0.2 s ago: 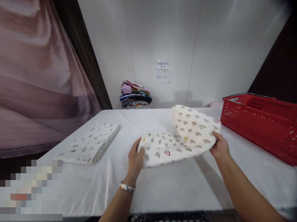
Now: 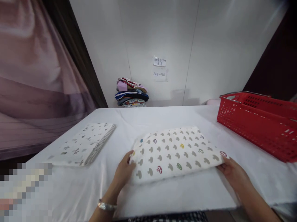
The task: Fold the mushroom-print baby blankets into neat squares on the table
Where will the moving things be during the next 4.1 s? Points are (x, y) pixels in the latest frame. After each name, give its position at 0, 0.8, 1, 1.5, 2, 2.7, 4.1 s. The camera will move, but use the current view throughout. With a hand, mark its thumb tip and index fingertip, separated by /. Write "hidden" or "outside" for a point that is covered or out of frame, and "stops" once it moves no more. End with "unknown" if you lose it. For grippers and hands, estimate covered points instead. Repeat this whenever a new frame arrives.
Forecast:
white mushroom-print baby blanket: (176, 154) (172, 156) (172, 156) (172, 152) (170, 151) (172, 156) (176, 151)
left hand: (133, 161)/(133, 150) (154, 138)/(153, 131) (153, 138)/(153, 130) (148, 152)/(153, 151) (154, 176)/(160, 169) (156, 137)/(153, 133) (155, 153)/(160, 146)
right hand: (221, 154)/(219, 151) (180, 132)/(177, 127) (179, 134)/(178, 127) (196, 146)/(194, 149) (210, 164)/(204, 163) (190, 133)/(189, 125) (200, 138)/(194, 136)

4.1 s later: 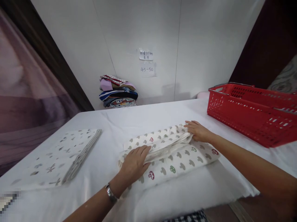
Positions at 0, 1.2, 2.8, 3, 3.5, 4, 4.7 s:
white mushroom-print baby blanket: (168, 153) (173, 160) (146, 128) (147, 125) (150, 123) (160, 139) (157, 140)
left hand: (145, 159)/(151, 150) (185, 170)/(177, 148) (116, 138)/(111, 136) (122, 147)/(119, 138) (116, 141)/(117, 140) unknown
right hand: (192, 135)/(186, 134) (189, 179)/(179, 160) (187, 127)/(185, 126) (182, 122)/(183, 120) (185, 114)/(186, 110) (211, 147)/(210, 139) (208, 146)/(207, 136)

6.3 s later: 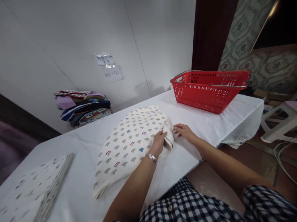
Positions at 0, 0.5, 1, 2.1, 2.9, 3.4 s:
white mushroom-print baby blanket: (132, 141) (133, 141) (133, 141) (145, 135) (132, 142) (142, 134)
left hand: (169, 132)/(168, 132) (171, 132)/(171, 131) (167, 129)/(165, 128) (120, 111)/(119, 114) (173, 139)/(170, 141) (114, 123)/(112, 123)
right hand: (174, 128)/(174, 128) (170, 130)/(168, 129) (171, 132)/(169, 131) (182, 135)/(181, 134) (171, 137)/(171, 136) (184, 137)/(183, 133)

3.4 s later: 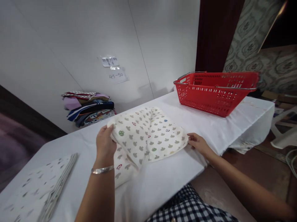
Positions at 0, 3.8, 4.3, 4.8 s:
white mushroom-print baby blanket: (145, 137) (113, 154) (122, 152) (131, 149)
right hand: (187, 141)/(187, 136) (163, 123)/(160, 123) (193, 108)/(192, 111) (190, 113)/(186, 112)

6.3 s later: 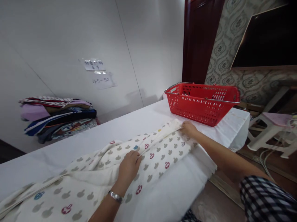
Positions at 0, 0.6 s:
white mushroom-print baby blanket: (111, 170) (107, 179)
left hand: (140, 157)/(140, 158) (135, 169)/(133, 171)
right hand: (181, 130)/(181, 131) (196, 129)/(194, 121)

